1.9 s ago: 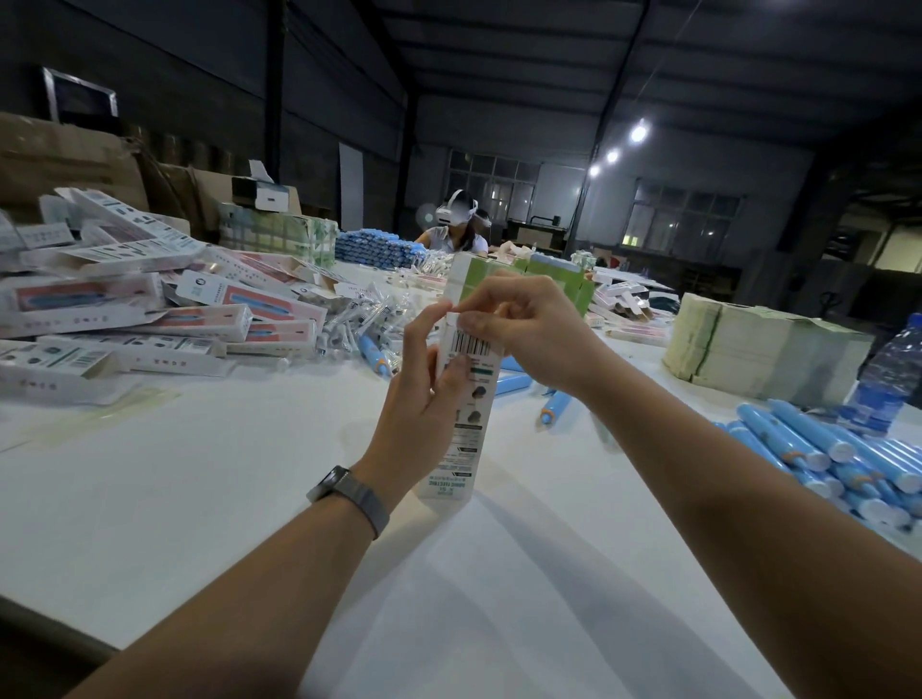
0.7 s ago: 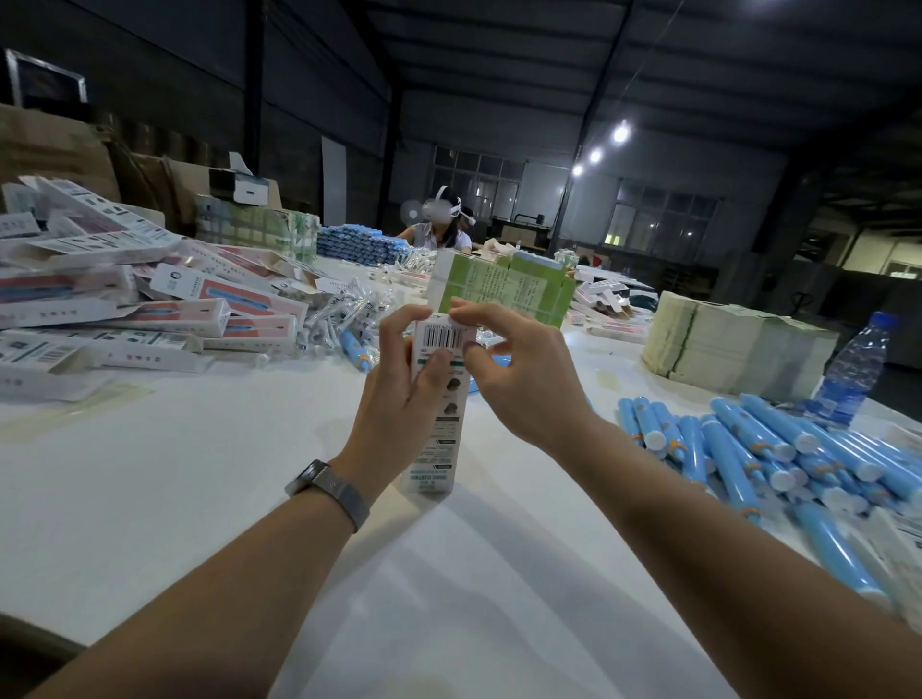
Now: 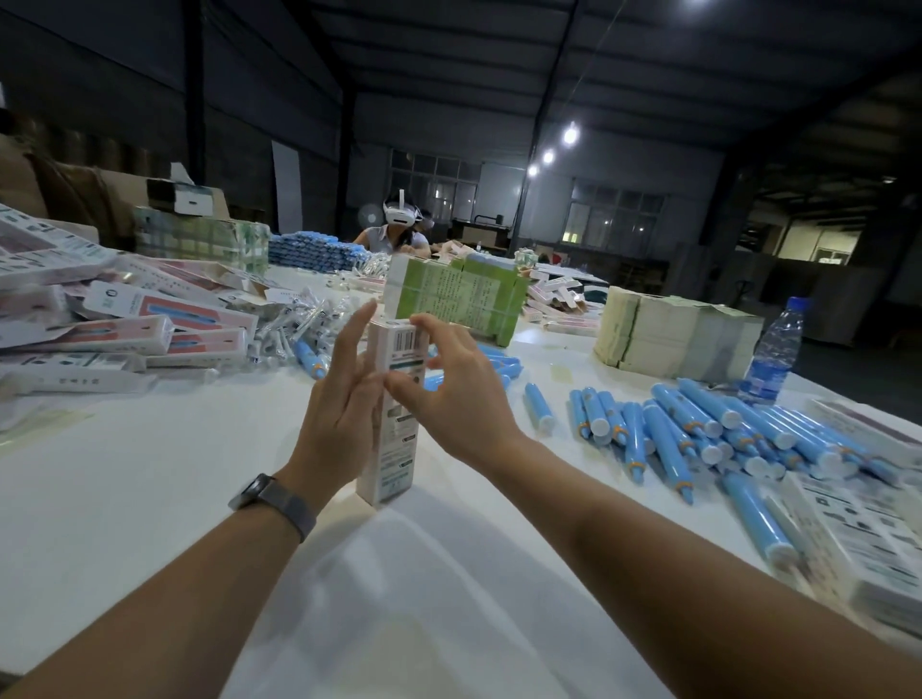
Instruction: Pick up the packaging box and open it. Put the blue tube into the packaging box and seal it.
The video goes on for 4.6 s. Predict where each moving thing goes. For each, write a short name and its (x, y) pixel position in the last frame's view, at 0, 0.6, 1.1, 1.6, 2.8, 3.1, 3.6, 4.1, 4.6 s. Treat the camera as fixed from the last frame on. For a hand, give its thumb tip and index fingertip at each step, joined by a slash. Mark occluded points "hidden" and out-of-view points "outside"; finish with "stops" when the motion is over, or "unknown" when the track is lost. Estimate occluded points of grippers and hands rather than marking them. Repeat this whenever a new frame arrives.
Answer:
white printed packaging box: (392, 412) (835, 514) (867, 519) hidden hidden hidden hidden hidden hidden
white printed packaging box: outside outside outside outside (381, 437) (414, 372) (374, 381) (339, 353) (346, 347)
blue tube: (499, 396) (499, 396) (499, 396) (499, 396) (499, 396) (499, 396) (499, 396) (491, 364) (444, 255)
right hand: (384, 369)/(412, 313) (734, 427)/(768, 430) (630, 447)/(627, 411) (376, 443)/(388, 411) (373, 441)/(390, 411) (410, 414)/(451, 377) (455, 424)/(443, 386) (494, 368)/(489, 361) (488, 188)/(484, 207)

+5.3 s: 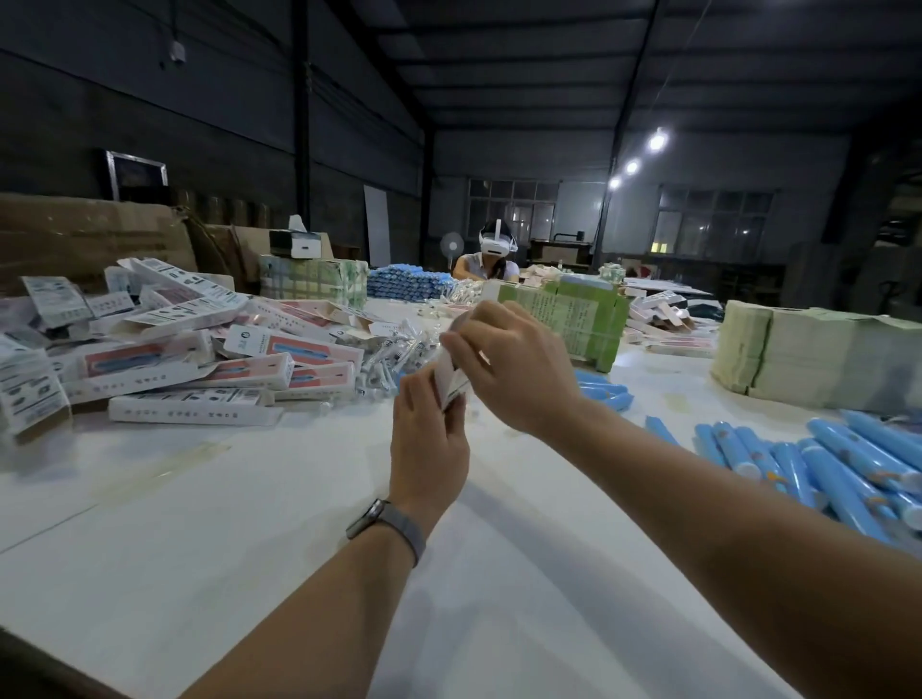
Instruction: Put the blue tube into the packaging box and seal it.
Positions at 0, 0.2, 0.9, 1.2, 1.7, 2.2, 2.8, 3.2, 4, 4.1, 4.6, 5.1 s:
white printed packaging box: (449, 382) (415, 369) (424, 368) (449, 374) (469, 378) (469, 403) (470, 428) (468, 424) (466, 428) (462, 428) stops
left hand: (455, 396)/(439, 374) (426, 380)/(405, 357) (431, 377)/(412, 355) (447, 391)/(432, 368) (462, 395)/(448, 367) (455, 372)/(450, 327) (462, 369)/(459, 340) (462, 367)/(462, 333) (465, 390)/(459, 343) (467, 390)/(458, 342) (467, 389)/(444, 328) (470, 385)/(450, 330)
right hand: (447, 329)/(459, 344) (482, 340)/(475, 346) (469, 308)/(461, 316) (488, 267)/(478, 251) (471, 341)/(475, 338) (472, 352)/(484, 316) (477, 353)/(477, 351) (471, 349)/(491, 315) (470, 351)/(459, 355) (465, 344)/(459, 353) (458, 349)/(451, 351) (459, 332)/(449, 338)

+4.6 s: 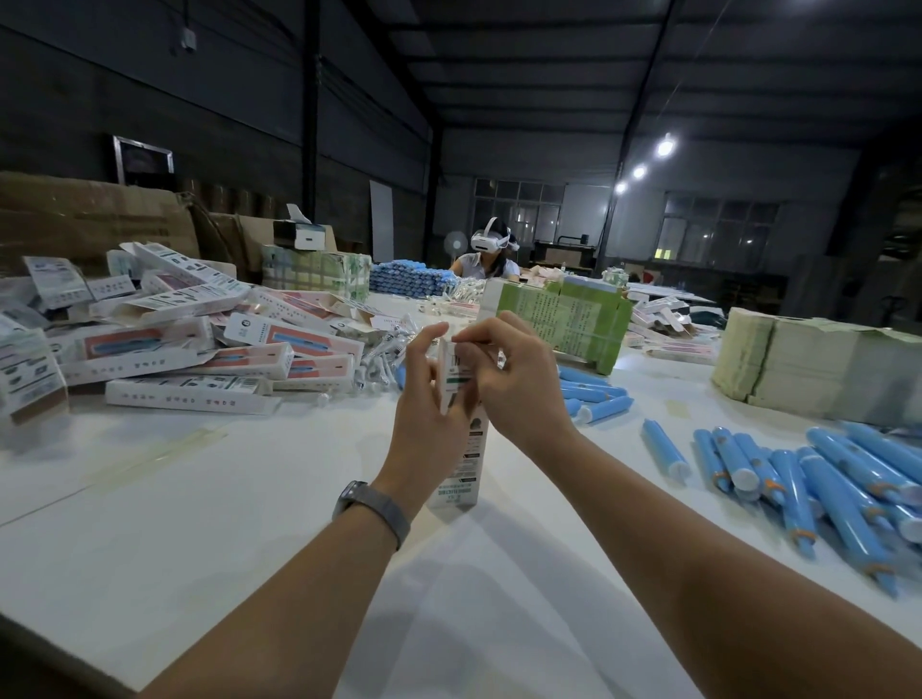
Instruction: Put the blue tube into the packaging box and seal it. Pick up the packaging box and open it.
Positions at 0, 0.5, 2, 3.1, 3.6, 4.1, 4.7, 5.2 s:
white printed packaging box: (461, 424) (460, 422) (460, 422) hidden hidden outside hidden hidden
left hand: (469, 385)/(449, 323) (472, 381)/(455, 325) (479, 386)/(457, 340) unknown
right hand: (462, 345)/(455, 346) (464, 327)/(454, 333) (492, 336)/(465, 333) unknown

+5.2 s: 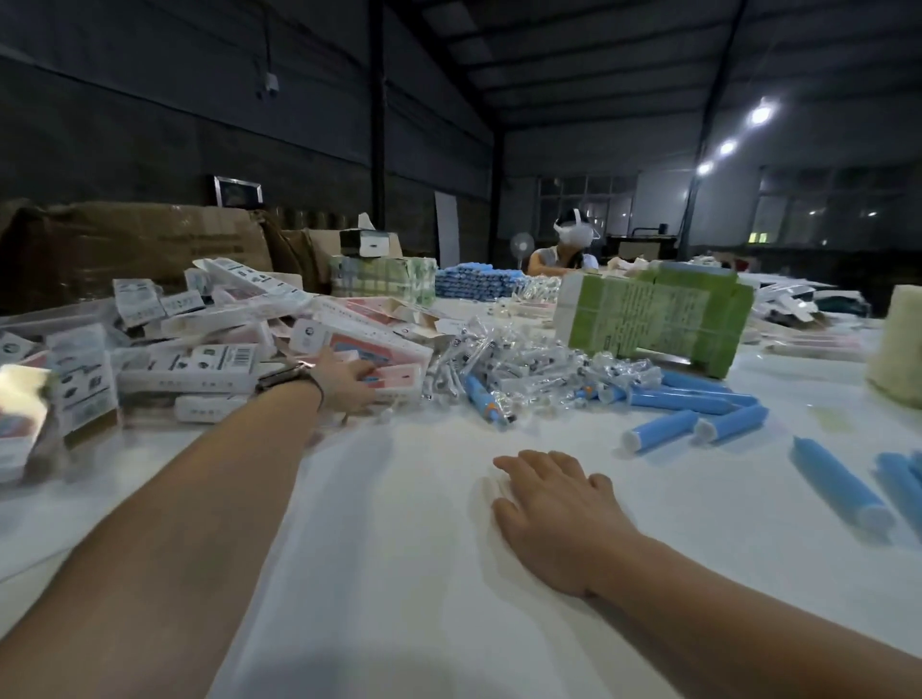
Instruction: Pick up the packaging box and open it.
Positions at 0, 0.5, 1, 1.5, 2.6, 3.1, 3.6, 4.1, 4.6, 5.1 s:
white printed packaging box: (360, 343) (450, 412) (682, 391) (592, 390) (556, 370) (581, 390) (571, 382) (543, 359) (554, 354) (539, 349)
blue tube: (661, 429) (661, 429) (661, 429) (661, 429) (629, 376) (628, 236) (538, 323) (508, 333) (516, 332) hidden
left hand: (382, 398)/(375, 361) (443, 415)/(469, 369) (618, 503)/(585, 416) (592, 460)/(542, 411) (544, 412)/(506, 387) (533, 393)/(533, 381) (531, 388)/(526, 382) (512, 391)/(512, 379) (522, 392)/(518, 377) (508, 387)/(507, 370)
right hand: (497, 493)/(494, 450) (500, 491)/(503, 442) (636, 405)/(672, 368) (691, 457)/(669, 407) (626, 383)/(628, 399) (633, 223)/(736, 130) (552, 292)/(556, 309) (592, 427)/(568, 394) (529, 416)/(523, 397) (575, 250)/(599, 218)

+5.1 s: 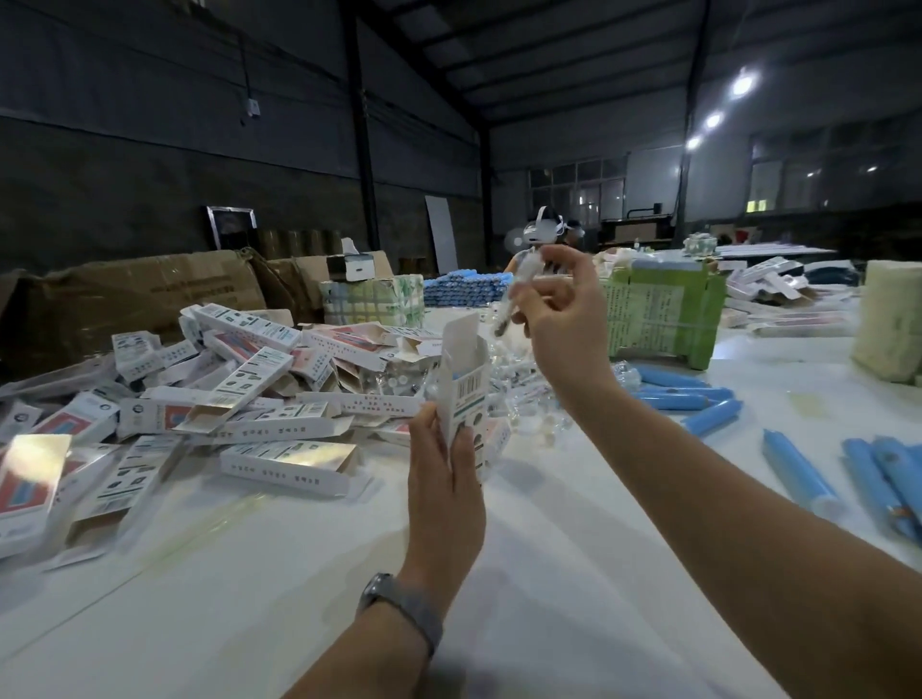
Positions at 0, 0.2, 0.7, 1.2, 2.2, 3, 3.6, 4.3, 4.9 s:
white printed packaging box: (465, 404) (480, 406) (479, 417) (477, 456) (481, 462) (482, 463) (483, 466) stops
left hand: (465, 422)/(461, 408) (473, 428)/(471, 414) (472, 426)/(465, 414) (458, 423)/(461, 400) (460, 420)/(462, 370) (467, 413)/(455, 353) (472, 409)/(445, 360) (479, 419)/(469, 375) (479, 420)/(464, 367)
right hand: (518, 285)/(535, 255) (508, 289)/(529, 259) (488, 352)/(487, 354) (474, 388)/(477, 329) (477, 403)/(483, 351) (474, 403)/(483, 356) (477, 398)/(476, 371) (470, 378)/(474, 379) (459, 386)/(464, 381)

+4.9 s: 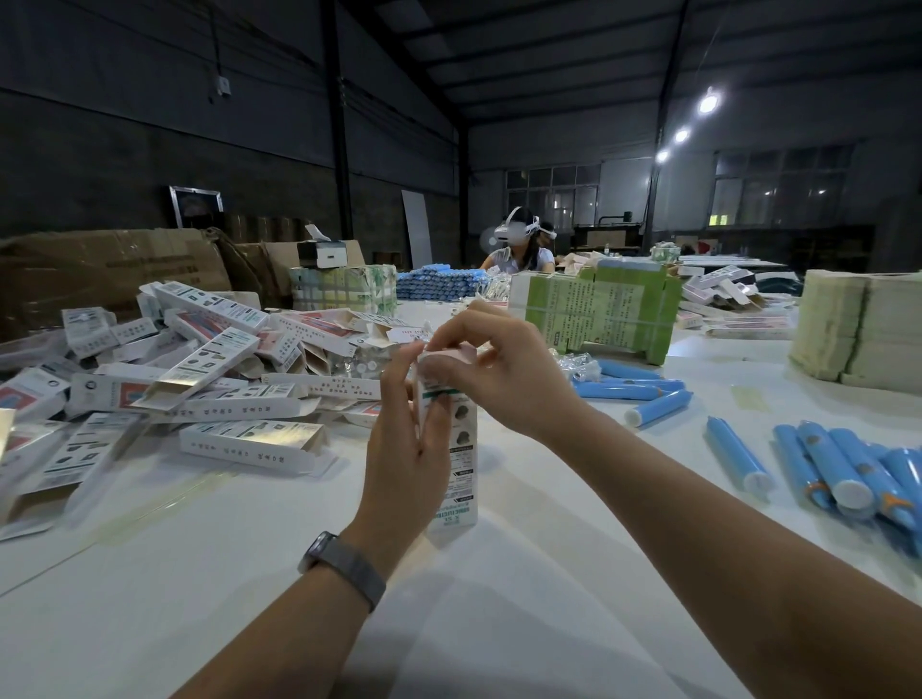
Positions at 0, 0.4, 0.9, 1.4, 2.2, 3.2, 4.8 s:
white printed packaging box: (449, 437) (450, 434) (455, 431) (456, 431) (448, 437) (449, 434) (761, 447)
left hand: (442, 393)/(430, 341) (444, 393)/(424, 338) (450, 395)/(427, 335) (490, 422)/(417, 330) (484, 424)/(421, 345) (482, 418)/(427, 344) (460, 416)/(430, 350)
right hand: (424, 359)/(429, 354) (426, 352)/(425, 353) (433, 337)/(430, 343) (436, 336)/(434, 346) (428, 357)/(425, 354) (431, 359)/(477, 351) (691, 384)/(703, 313)

